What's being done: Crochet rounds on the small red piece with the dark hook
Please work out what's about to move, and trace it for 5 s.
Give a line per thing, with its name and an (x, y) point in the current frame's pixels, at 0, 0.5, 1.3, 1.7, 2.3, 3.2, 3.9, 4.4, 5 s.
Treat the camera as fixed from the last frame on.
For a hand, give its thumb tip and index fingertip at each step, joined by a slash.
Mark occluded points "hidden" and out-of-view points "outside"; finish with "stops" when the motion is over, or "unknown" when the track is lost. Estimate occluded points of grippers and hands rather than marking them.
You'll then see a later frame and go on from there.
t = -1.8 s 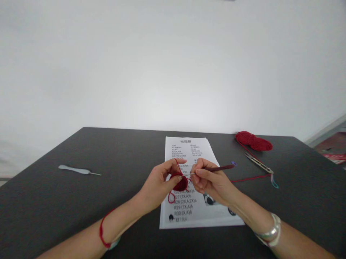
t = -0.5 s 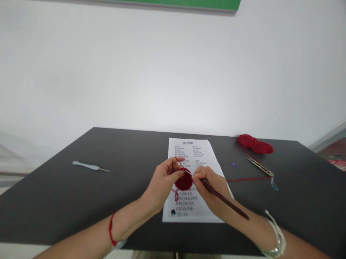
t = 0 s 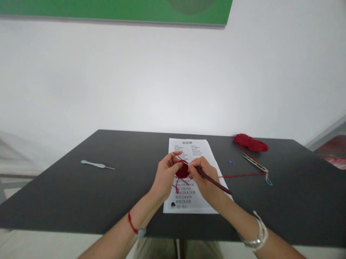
small red crochet piece: (183, 170) (182, 174) (184, 178) (181, 171) (179, 171) (186, 178) (177, 175) (173, 176) (183, 173)
dark wooden crochet hook: (208, 178) (203, 189) (202, 191) (203, 191) (207, 187) (201, 197) (215, 175) (215, 177) (212, 170)
left hand: (185, 163)/(182, 153) (185, 164)/(183, 155) (189, 171)/(189, 159) (185, 165)/(183, 151) (180, 165)/(184, 157) (191, 169)/(189, 156) (184, 168)/(185, 157) (181, 171)/(184, 161) (187, 167)/(185, 158)
right hand: (190, 166)/(192, 171) (190, 173)/(188, 178) (188, 176)/(186, 183) (190, 176)/(188, 179) (191, 177)/(190, 182) (190, 175)/(187, 182) (195, 172)/(199, 172) (195, 175)/(199, 177) (196, 165)/(199, 169)

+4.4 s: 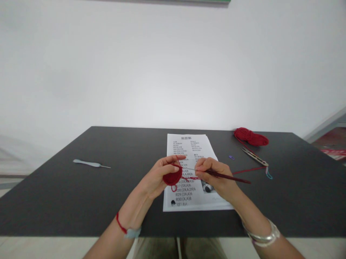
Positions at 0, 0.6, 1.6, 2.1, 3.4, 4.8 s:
small red crochet piece: (173, 175) (184, 171) (184, 175) (183, 171) (177, 174) (184, 172)
dark wooden crochet hook: (218, 175) (215, 167) (206, 189) (202, 190) (217, 174) (218, 172)
left hand: (181, 169)/(184, 158) (188, 165)/(185, 155) (189, 167)/(186, 155) (187, 164)/(184, 151) (184, 168)/(185, 154) (188, 166)/(185, 155)
right hand: (196, 173)/(201, 175) (197, 163)/(200, 166) (190, 173)/(189, 177) (189, 175)/(187, 182) (194, 170)/(199, 171) (197, 168)/(200, 170)

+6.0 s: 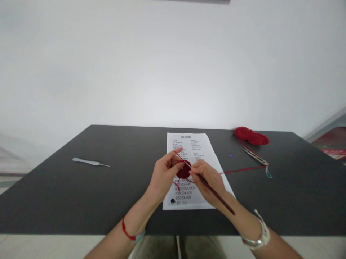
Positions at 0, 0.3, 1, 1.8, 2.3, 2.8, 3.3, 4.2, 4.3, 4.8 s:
small red crochet piece: (183, 170) (182, 171) (185, 175) (173, 179) (183, 170) (182, 173) (182, 170) stops
dark wooden crochet hook: (210, 189) (216, 184) (212, 185) (219, 170) (214, 167) (218, 171) (215, 183) (207, 191) (211, 185) (214, 178)
left hand: (186, 163)/(185, 151) (180, 164)/(184, 160) (188, 168)/(188, 153) (180, 172)/(185, 160) (187, 164)/(184, 154) (186, 165)/(184, 155) (186, 164)/(183, 154) (182, 162)/(184, 156) (180, 163)/(183, 166) (178, 164)/(182, 167)
right hand: (190, 172)/(189, 176) (194, 171)/(196, 175) (191, 171)/(193, 175) (199, 173)/(204, 172) (196, 164)/(199, 165) (195, 166)/(201, 169) (192, 169)/(194, 174) (191, 174)/(188, 180) (192, 171)/(192, 176) (192, 168)/(195, 174)

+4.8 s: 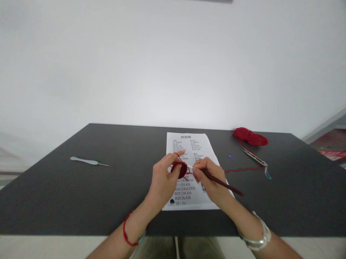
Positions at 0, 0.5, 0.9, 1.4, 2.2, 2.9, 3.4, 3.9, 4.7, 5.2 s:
small red crochet piece: (181, 170) (180, 170) (185, 173) (183, 173) (173, 180) (184, 172) stops
dark wooden crochet hook: (215, 179) (215, 184) (214, 177) (216, 174) (219, 171) (216, 165) (221, 176) (218, 182) (217, 178) (208, 190)
left hand: (179, 164)/(183, 167) (178, 164)/(180, 167) (187, 167)/(186, 154) (186, 166)/(184, 150) (179, 174)/(186, 159) (188, 167)/(184, 153) (186, 165)/(182, 153) (186, 165)/(182, 153) (185, 164)/(181, 150) (187, 165)/(184, 152)
right hand: (193, 168)/(197, 175) (193, 172)/(195, 176) (192, 168)/(195, 171) (195, 167)/(198, 171) (200, 175)/(205, 173) (199, 162)/(203, 165) (195, 169)/(200, 172) (194, 170)/(196, 174) (194, 168)/(197, 173) (190, 173)/(189, 176)

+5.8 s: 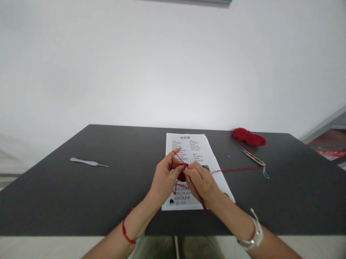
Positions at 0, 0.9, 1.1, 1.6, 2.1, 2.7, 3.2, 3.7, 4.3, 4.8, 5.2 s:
small red crochet piece: (182, 173) (181, 169) (180, 170) (185, 174) (183, 174) (174, 178) (181, 172) (182, 174) (181, 172) (183, 171) (185, 176)
dark wooden crochet hook: (198, 194) (211, 186) (214, 175) (212, 169) (215, 173) (218, 169) (209, 163) (215, 168) (216, 182) (208, 189) (204, 192)
left hand: (186, 165)/(182, 149) (178, 164)/(184, 155) (177, 164)/(183, 157) (187, 167)/(184, 153) (184, 166)/(184, 151) (180, 173)/(186, 158) (183, 168)/(183, 154) (187, 167)/(184, 155) (185, 165)/(182, 154) (187, 166)/(183, 156) (188, 171)/(187, 157)
right hand: (188, 175)/(184, 182) (191, 172)/(192, 178) (194, 167)/(197, 172) (193, 165)/(196, 169) (193, 167)/(198, 170) (198, 172)/(203, 171) (198, 162)/(201, 167) (196, 165)/(200, 168) (194, 170)/(195, 174) (189, 172)/(190, 176) (188, 176)/(186, 182)

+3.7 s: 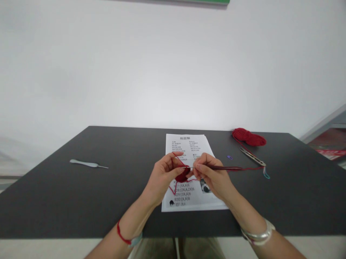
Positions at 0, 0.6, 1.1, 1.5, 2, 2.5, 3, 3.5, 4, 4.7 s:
small red crochet piece: (182, 174) (181, 173) (183, 172) (185, 177) (182, 171) (180, 170) (183, 175) (181, 173) (175, 176) (184, 171)
dark wooden crochet hook: (215, 168) (216, 182) (209, 189) (204, 192) (205, 193) (209, 186) (211, 171) (215, 173) (218, 171) (212, 165)
left hand: (187, 167)/(183, 156) (185, 166)/(182, 155) (186, 167)/(183, 157) (188, 171)/(187, 157) (179, 164)/(181, 150) (175, 164)/(181, 162) (186, 168)/(183, 152) (183, 166)/(182, 152) (181, 169)/(183, 155) (186, 166)/(184, 159)
right hand: (196, 165)/(200, 168) (194, 170)/(195, 175) (189, 172)/(190, 177) (188, 176)/(186, 183) (190, 175)/(188, 181) (189, 174)/(190, 178) (190, 166)/(194, 170) (192, 167)/(196, 170) (196, 171)/(200, 171) (196, 161)/(199, 166)

